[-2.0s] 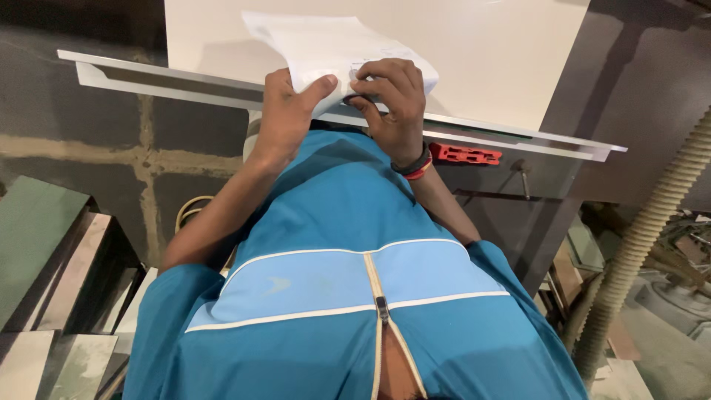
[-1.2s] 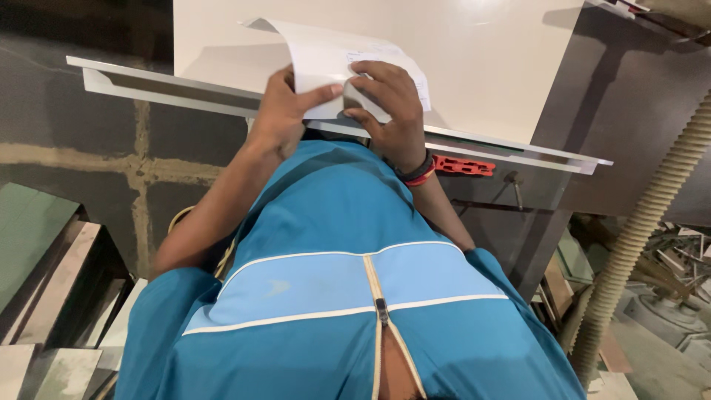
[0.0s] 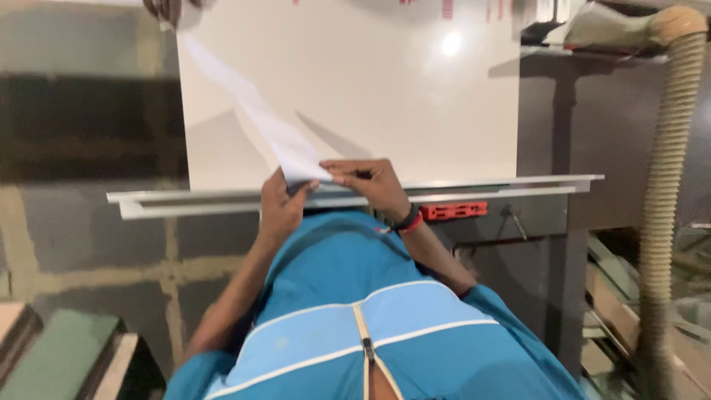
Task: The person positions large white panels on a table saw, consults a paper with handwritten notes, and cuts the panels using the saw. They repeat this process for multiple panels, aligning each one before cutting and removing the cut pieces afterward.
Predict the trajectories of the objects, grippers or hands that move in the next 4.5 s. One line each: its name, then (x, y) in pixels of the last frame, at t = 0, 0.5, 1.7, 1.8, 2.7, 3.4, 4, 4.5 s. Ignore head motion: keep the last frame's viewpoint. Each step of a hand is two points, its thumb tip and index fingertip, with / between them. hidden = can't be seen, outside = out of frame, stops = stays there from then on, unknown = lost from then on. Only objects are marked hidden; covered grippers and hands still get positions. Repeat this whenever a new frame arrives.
white sheet of labels: (270, 124) (240, 128) (194, 109) (197, 110) (195, 105) (203, 113) (214, 125) (370, 148)
left hand: (315, 182)/(312, 169) (230, 175)/(221, 160) (201, 172)/(197, 166) (200, 171)/(199, 168) (198, 167)/(194, 159) (200, 169)/(196, 158) (213, 168)/(209, 154) (344, 193)/(349, 190)
right hand: (337, 179)/(329, 170) (424, 103)/(412, 102) (406, 83)/(409, 82) unknown

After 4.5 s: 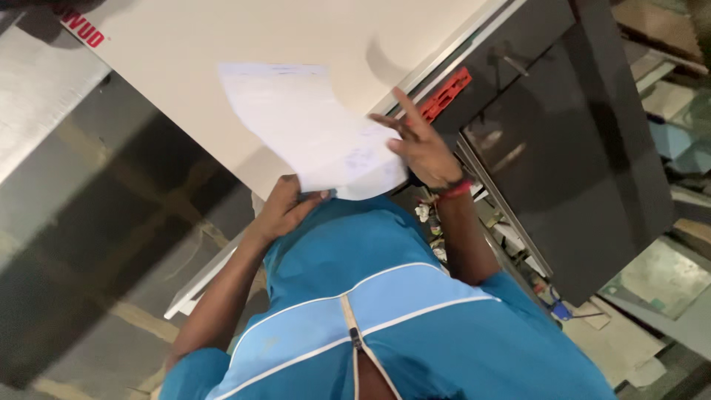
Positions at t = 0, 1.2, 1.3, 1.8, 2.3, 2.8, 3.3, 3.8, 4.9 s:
white sheet of labels: (311, 133) (543, 114) (544, 116) (541, 116) (550, 105) (551, 105) (546, 111) (547, 119) (332, 78)
large white panel: (278, 50) outside hidden hidden hidden outside stops
aluminium rip fence with dark carriage and red block: (409, 94) (409, 94) (409, 94) (409, 94) (409, 94) (375, 108) (355, 134) (362, 136) (354, 149)
left hand: (320, 195)/(324, 186) outside unknown
right hand: (391, 143)/(399, 86) (519, 158)/(551, 150) (519, 159)/(553, 152) (524, 151)/(555, 143) (527, 147)/(560, 136) (537, 143)/(550, 133) (538, 145)/(564, 147) (545, 152)/(583, 151) (369, 90)/(358, 72)

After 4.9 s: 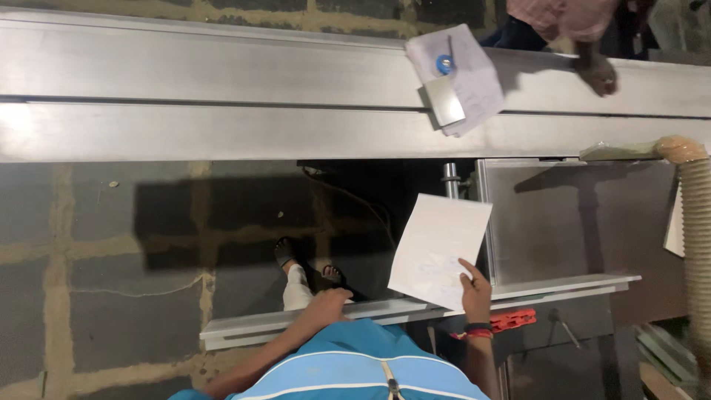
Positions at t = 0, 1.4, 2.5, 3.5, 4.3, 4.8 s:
white sheet of labels: (440, 251) (447, 246) (446, 252) (443, 253) (352, 228) (395, 283)
left hand: (357, 322)/(351, 295) (348, 317)/(346, 286) (345, 318)/(340, 284) (346, 318)/(342, 285) (355, 269)/(349, 262) (358, 305)/(344, 305)
right hand: (461, 276)/(461, 260) (461, 270)/(458, 257) (459, 273)/(455, 260) (459, 270)/(456, 257) (476, 285)/(475, 268) (467, 380)/(447, 376)

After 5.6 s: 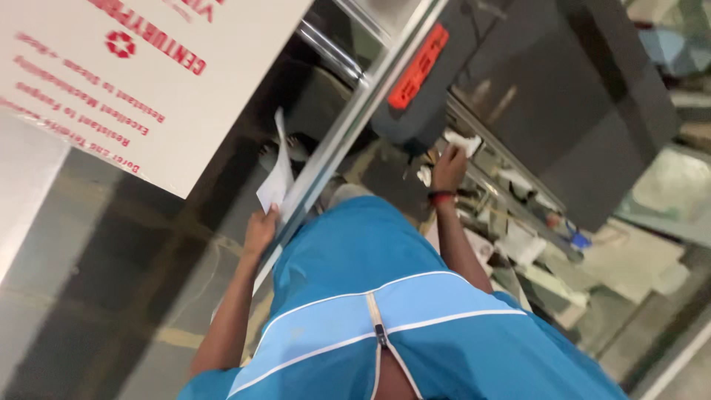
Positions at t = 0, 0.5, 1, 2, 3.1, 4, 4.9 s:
white sheet of labels: (277, 169) (253, 177) (258, 184) (257, 212) (269, 226) (287, 230) (284, 232)
aluminium rip fence with dark carriage and red block: (333, 150) (317, 153) (332, 154) (383, 160) (394, 169) (399, 174) (400, 173)
left hand: (275, 204)/(272, 222) (250, 208)/(250, 213) (257, 216)/(258, 218) (265, 265)/(261, 271) (274, 274)/(263, 276) (291, 279)/(282, 283) (287, 277)/(276, 275)
right hand: (449, 143)/(450, 144) (422, 112)/(438, 106) (424, 127)/(440, 119) (443, 150)/(460, 145) (458, 163)/(474, 157) (465, 169)/(478, 168) (465, 173)/(479, 170)

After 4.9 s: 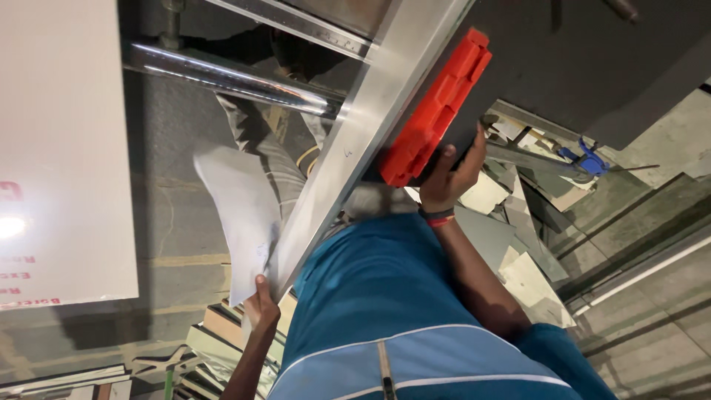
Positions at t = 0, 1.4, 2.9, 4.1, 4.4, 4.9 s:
white sheet of labels: (242, 220) (237, 229) (248, 195) (258, 178) (258, 196) (257, 189)
left hand: (260, 278)/(251, 269) (259, 286)/(246, 275) (263, 235)/(261, 225) (271, 221)/(275, 221) (270, 233)/(268, 230) (271, 231)/(269, 229)
right hand: (452, 146)/(478, 123) (454, 141)/(483, 119) (513, 145)/(483, 133) (418, 179)/(399, 162) (403, 157)/(385, 146) (404, 149)/(386, 141)

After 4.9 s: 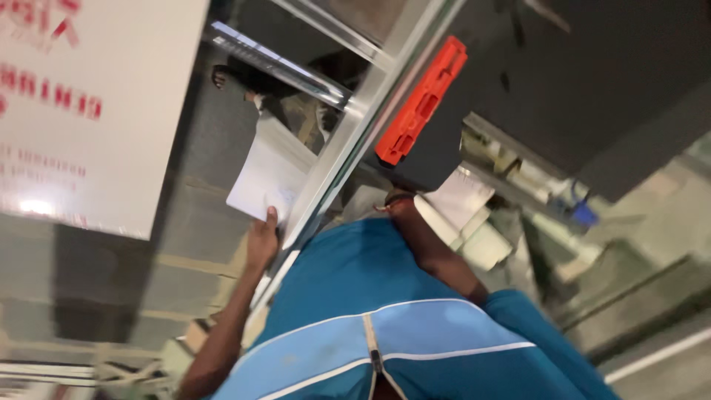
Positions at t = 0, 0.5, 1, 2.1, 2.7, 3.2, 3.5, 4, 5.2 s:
white sheet of labels: (270, 172) (249, 185) (216, 229) (193, 363) (127, 388) outside outside outside outside
left hand: (272, 209)/(272, 213) (248, 247)/(246, 238) (227, 264)/(240, 268) (202, 381)/(204, 355) (105, 390)/(114, 365) outside outside outside outside
right hand: (405, 168)/(391, 160) (406, 157)/(390, 156) (409, 189)/(384, 196) (206, 354)/(191, 329) (141, 396)/(109, 395) outside outside outside outside

